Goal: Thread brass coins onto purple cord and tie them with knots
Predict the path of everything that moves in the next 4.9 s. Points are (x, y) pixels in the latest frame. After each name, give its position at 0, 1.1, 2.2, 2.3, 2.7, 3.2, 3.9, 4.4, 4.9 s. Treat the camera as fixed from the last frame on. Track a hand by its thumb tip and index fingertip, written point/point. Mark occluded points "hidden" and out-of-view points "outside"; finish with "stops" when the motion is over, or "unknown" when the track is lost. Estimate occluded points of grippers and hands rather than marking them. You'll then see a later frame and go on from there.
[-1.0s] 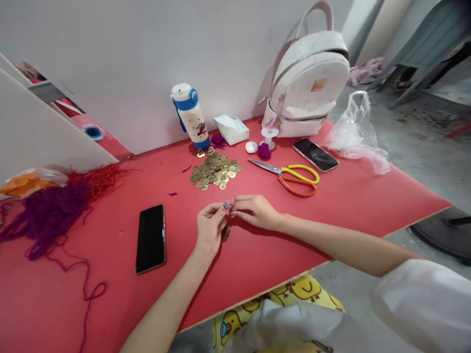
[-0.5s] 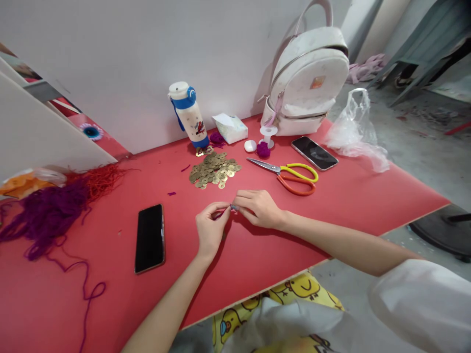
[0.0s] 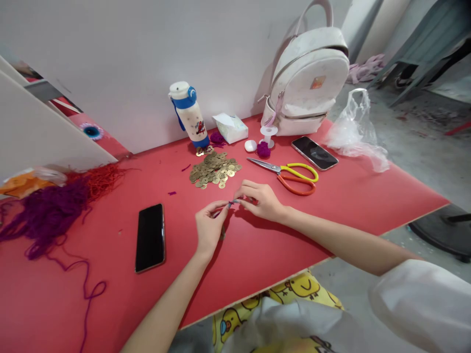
brass coin charm on purple cord: (224, 224) (225, 223) (223, 232) stops
right hand: (237, 199)/(236, 202) (237, 194)/(234, 196) (234, 204)/(235, 205) (234, 202)/(236, 205) (235, 199)/(234, 200) (236, 196)/(236, 199) (235, 196)/(233, 199) (232, 203)/(234, 207) (231, 207)/(234, 211)

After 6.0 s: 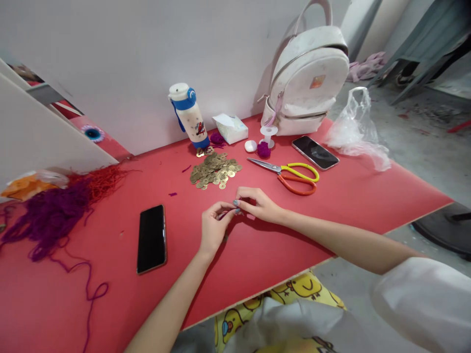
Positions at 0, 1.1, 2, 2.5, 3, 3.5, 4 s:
brass coin charm on purple cord: (227, 227) (240, 213) (236, 218) (235, 222) (236, 208) stops
left hand: (239, 209)/(236, 210) (240, 215)/(242, 214) (233, 207)/(237, 219) (235, 209)/(238, 219) (235, 210)/(239, 218) (235, 212)/(240, 220) (233, 208)/(239, 204)
right hand: (233, 202)/(241, 210) (240, 191)/(245, 199) (242, 183)/(246, 193) (230, 210)/(230, 202) (234, 201)/(237, 196) (235, 196)/(237, 193) (244, 184)/(237, 182)

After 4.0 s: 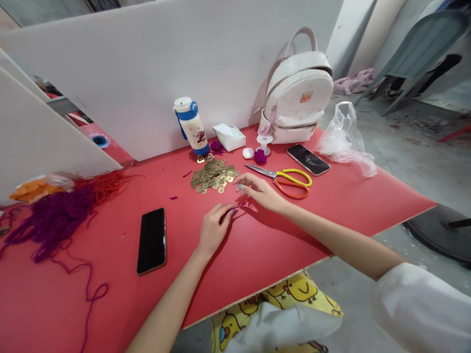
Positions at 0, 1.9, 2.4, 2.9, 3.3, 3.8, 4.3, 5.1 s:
brass coin charm on purple cord: (235, 209) (217, 232) (217, 232) (217, 232) (217, 232) (215, 233) (229, 221) (207, 157)
scissors with yellow and orange handles: (278, 176) (308, 247) (301, 242) (295, 237) (295, 237) (299, 220) (293, 197) (293, 195)
left hand: (231, 210)/(237, 207) (260, 239)/(245, 217) (259, 239)/(245, 218) (260, 239)/(246, 218) (260, 239)/(246, 218) (253, 241)/(241, 219) (224, 226)/(227, 216) (205, 152)/(206, 150)
right hand: (241, 187)/(235, 185) (312, 255)/(332, 274) unknown

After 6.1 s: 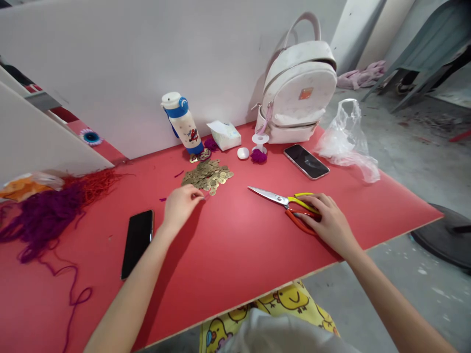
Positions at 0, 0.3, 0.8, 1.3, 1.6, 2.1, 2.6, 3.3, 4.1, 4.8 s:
scissors with yellow and orange handles: (288, 203) (288, 203) (288, 203) (288, 203) (288, 203) (288, 203) (288, 203) (284, 203) (251, 181) (251, 181)
small ball of purple cord: (258, 156) (258, 156) (258, 156) (258, 156) (258, 156) (258, 156) (258, 156) (244, 173) (222, 190) (223, 194)
short purple cord offcut: (205, 198) (167, 193) (168, 195) (176, 173) (177, 175) (167, 180) (160, 186) stops
tiny purple cord scrap: (163, 199) (163, 199) (164, 199) (174, 176) hidden hidden hidden hidden hidden hidden
thin purple cord snippet: (179, 174) (179, 174) (179, 174) (179, 174) (180, 174) (170, 179) hidden hidden hidden hidden
left hand: (201, 197)/(203, 199) (163, 193)/(164, 195) (161, 199)/(163, 201) (171, 174)/(172, 175) (176, 173)/(175, 176) (162, 181)/(163, 184) (209, 173)/(212, 169) (241, 176)/(242, 171) (221, 195)/(218, 182) (221, 198)/(220, 189)
right hand: (297, 209)/(296, 200) (298, 209)/(296, 200) (297, 209)/(296, 200) (297, 209)/(296, 199) (297, 209)/(296, 199) (298, 210)/(296, 200) (296, 211)/(295, 200) (293, 208)/(291, 197) (223, 196)/(217, 186) (222, 199)/(219, 190)

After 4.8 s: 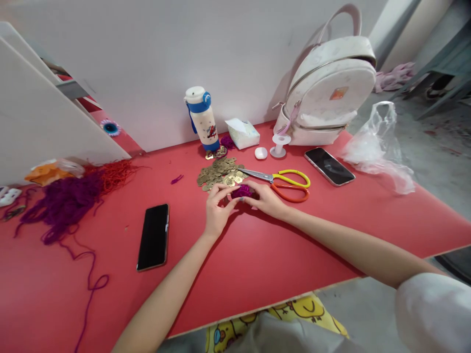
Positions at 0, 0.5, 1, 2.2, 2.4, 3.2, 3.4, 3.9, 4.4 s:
small ball of purple cord: (242, 192) (242, 194) (244, 191) (240, 229) (245, 226) (230, 205) (232, 208) (230, 204) (221, 196)
left hand: (240, 196)/(239, 187) (234, 192)/(233, 194) (237, 196)/(237, 197) (231, 194)/(233, 196) (237, 198)/(237, 185) (246, 201)/(240, 181) (239, 198)/(236, 183) (240, 198)/(236, 183) (233, 193)/(228, 189)
right hand: (240, 198)/(237, 188) (239, 201)/(238, 190) (240, 197)/(240, 188) (238, 222)/(236, 219) (246, 193)/(246, 204) (263, 180)/(255, 188) (257, 183)/(250, 190) (250, 185)/(242, 185) (259, 174)/(254, 181)

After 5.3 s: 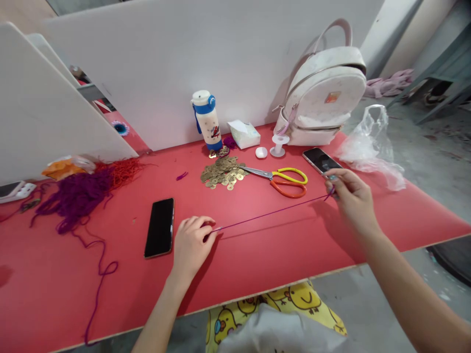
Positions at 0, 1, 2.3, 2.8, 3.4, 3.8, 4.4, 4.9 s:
small ball of purple cord: hidden (183, 231) (182, 219) (208, 208) (210, 207) (210, 207) (198, 226) (192, 228)
left hand: (214, 229)/(216, 236) (239, 235)/(242, 222) (203, 222)/(204, 222) (189, 223)/(192, 225) (288, 262)/(288, 246) (222, 220)/(226, 226) (204, 226)/(206, 229) (204, 233)/(201, 210)
right hand: (328, 178)/(324, 177) (338, 183)/(319, 180) (334, 201)/(350, 215) outside/(458, 194) (277, 236)/(277, 240) (307, 221)/(324, 239) (324, 206)/(332, 214) (316, 190)/(314, 189)

